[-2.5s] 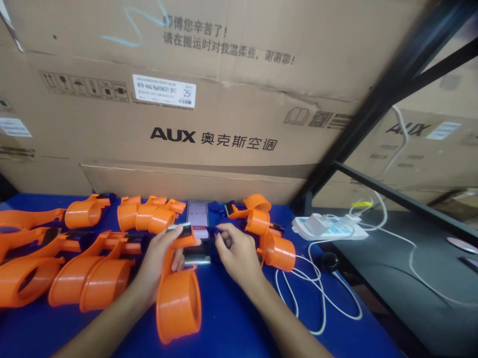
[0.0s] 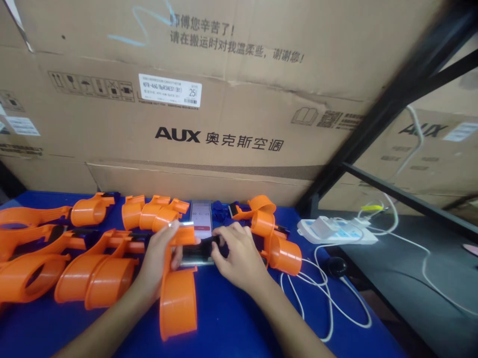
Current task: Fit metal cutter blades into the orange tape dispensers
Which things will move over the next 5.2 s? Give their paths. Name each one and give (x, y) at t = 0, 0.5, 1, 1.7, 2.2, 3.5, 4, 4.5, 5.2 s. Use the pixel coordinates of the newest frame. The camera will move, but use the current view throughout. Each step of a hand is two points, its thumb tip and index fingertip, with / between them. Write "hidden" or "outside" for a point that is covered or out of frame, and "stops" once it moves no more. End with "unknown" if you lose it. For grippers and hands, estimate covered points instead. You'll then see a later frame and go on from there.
orange tape dispenser: (178, 290) (181, 295) (184, 304) (169, 290) (178, 280) (156, 273) (111, 273) stops
orange tape dispenser: (111, 275) (111, 275) (111, 275) (111, 275) (111, 275) (104, 281) (169, 280) (210, 280) (223, 271)
metal cutter blade: (184, 223) (194, 229) (204, 238) hidden hidden hidden hidden hidden hidden
left hand: (177, 221)/(189, 246) (186, 224)/(185, 248) (196, 232)/(192, 250) (173, 217)/(184, 240) (168, 216)/(176, 247) (111, 298)/(116, 268) (178, 303)/(185, 274) (220, 312)/(221, 254) (171, 240)/(169, 228)
right hand: (215, 243)/(212, 240) (214, 238)/(208, 233) (208, 238)/(207, 239) (192, 264)/(186, 267) (203, 260)/(196, 244) (162, 304)/(160, 263) (183, 283)/(168, 284) (221, 230)/(221, 218) (229, 224)/(226, 213)

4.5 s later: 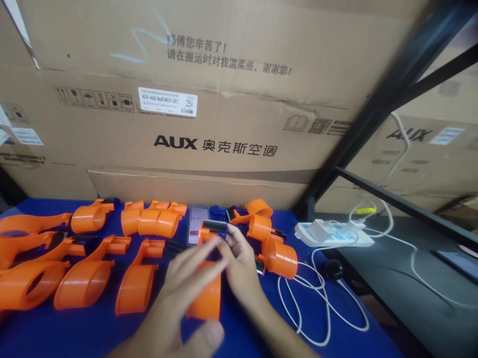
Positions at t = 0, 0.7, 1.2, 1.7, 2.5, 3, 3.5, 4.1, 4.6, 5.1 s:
orange tape dispenser: (207, 283) (219, 275) (196, 290) (193, 292) (193, 289) (176, 286) (180, 286) (197, 292) stops
metal cutter blade: (214, 226) (221, 220) (200, 231) (199, 235) (198, 231) (187, 221) (191, 225) (200, 232) stops
left hand: (216, 314)/(217, 258) (169, 245)/(167, 233) (198, 232)/(199, 231) (197, 234)/(198, 236) (199, 233)/(201, 229) (180, 225)/(186, 239) (186, 225)/(188, 238) (200, 235)/(201, 238) (201, 237)/(201, 240) (201, 236)/(197, 244)
right hand: (217, 234)/(218, 223) (225, 228)/(222, 217) (206, 244)/(202, 244) (210, 252)/(213, 263) (212, 248)/(213, 263) (231, 233)/(229, 221) (238, 227)/(239, 211) (211, 245)/(209, 223) stops

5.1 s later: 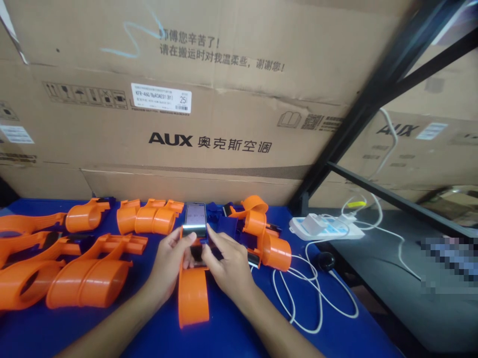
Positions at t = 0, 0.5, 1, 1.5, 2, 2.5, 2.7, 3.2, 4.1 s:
orange tape dispenser: (193, 288) (194, 289) (200, 292) (198, 294) (188, 296) (179, 281) (179, 281) (183, 280) (170, 275)
metal cutter blade: (195, 230) (192, 232) (190, 233) (191, 234) (193, 235) (183, 222) (183, 222) (185, 224) (171, 214)
left hand: (197, 232)/(193, 240) (197, 230)/(198, 236) (198, 232)/(198, 240) (199, 233)/(198, 241) (199, 235)/(199, 240) (188, 224)/(184, 234) (188, 224)/(183, 234) (190, 225)/(188, 233) (169, 212)/(181, 221)
right hand: (207, 244)/(204, 222) (210, 244)/(201, 224) (210, 247)/(201, 229) (210, 248)/(203, 232) (206, 250)/(203, 236) (222, 223)/(219, 220) (218, 222)/(214, 215) (213, 223)/(209, 214) (197, 250)/(197, 244)

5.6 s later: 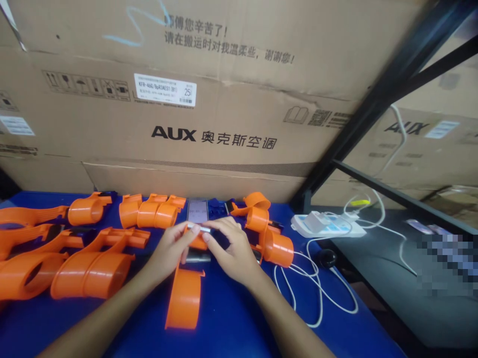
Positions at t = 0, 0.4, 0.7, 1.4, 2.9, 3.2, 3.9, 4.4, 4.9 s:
orange tape dispenser: (184, 288) (179, 287) (173, 282) (158, 264) (183, 298) (170, 297) (161, 285) (141, 303) (137, 300)
orange tape dispenser: (87, 209) (87, 209) (87, 209) (87, 209) (87, 209) (87, 209) (87, 209) (86, 207) (87, 184)
metal cutter blade: (199, 228) (201, 229) (209, 229) hidden hidden hidden hidden hidden hidden
left hand: (198, 226)/(201, 235) (200, 226)/(199, 238) (187, 219)/(193, 224) (157, 199)/(168, 217) (179, 214)/(188, 211) (182, 215)/(186, 214) (122, 205)/(118, 195) (105, 207)/(92, 196) (113, 184)/(104, 174)
right hand: (207, 232)/(203, 225) (211, 230)/(212, 235) (219, 230)/(220, 236) (194, 255)/(196, 261) (184, 326)/(185, 279) (168, 323)/(171, 275) (165, 304)/(169, 258) (147, 330)/(152, 279) (153, 313)/(160, 279)

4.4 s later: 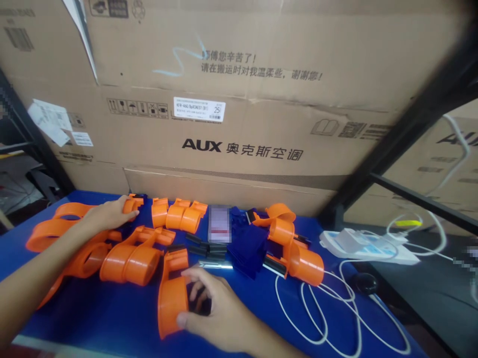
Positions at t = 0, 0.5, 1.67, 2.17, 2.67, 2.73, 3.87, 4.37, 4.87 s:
orange tape dispenser: (173, 297) (141, 267) stops
orange tape dispenser: (130, 207) (140, 188) (253, 294) (249, 295) (289, 280) (287, 282) (257, 297) (280, 300) (241, 292)
orange tape dispenser: (84, 261) (84, 261) hidden hidden hidden (189, 307) (163, 289) (176, 274) (176, 274)
left hand: (139, 208)/(128, 198) (150, 189)/(142, 179) unknown
right hand: (178, 323)/(181, 277) (183, 308)/(187, 279) (241, 241)/(236, 233) (240, 241)/(238, 232) (272, 227)/(270, 219) (273, 228)/(271, 220) (250, 239)/(248, 232) (255, 237)/(252, 230) (231, 254)/(231, 236)

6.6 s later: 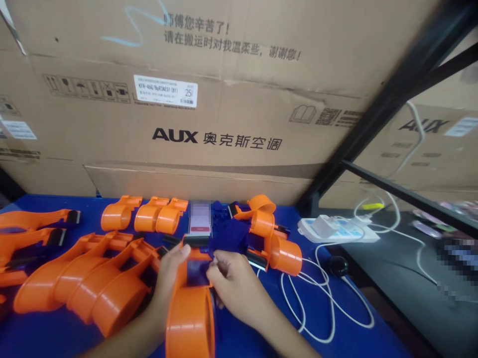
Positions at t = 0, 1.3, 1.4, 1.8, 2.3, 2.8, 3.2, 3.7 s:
orange tape dispenser: (196, 314) (196, 318) (198, 315) (196, 309) (198, 319) (198, 318) (198, 322) (200, 330)
blue plastic blade guard: hidden hidden hidden (203, 222) (203, 222) (202, 223) (218, 217) hidden
right hand: (213, 269)/(215, 281) (233, 223)/(229, 216) (225, 232)/(220, 220) (210, 254)/(207, 231) (228, 225)/(220, 219) (220, 219)/(216, 220) (240, 218)/(233, 226) (241, 235)/(238, 240)

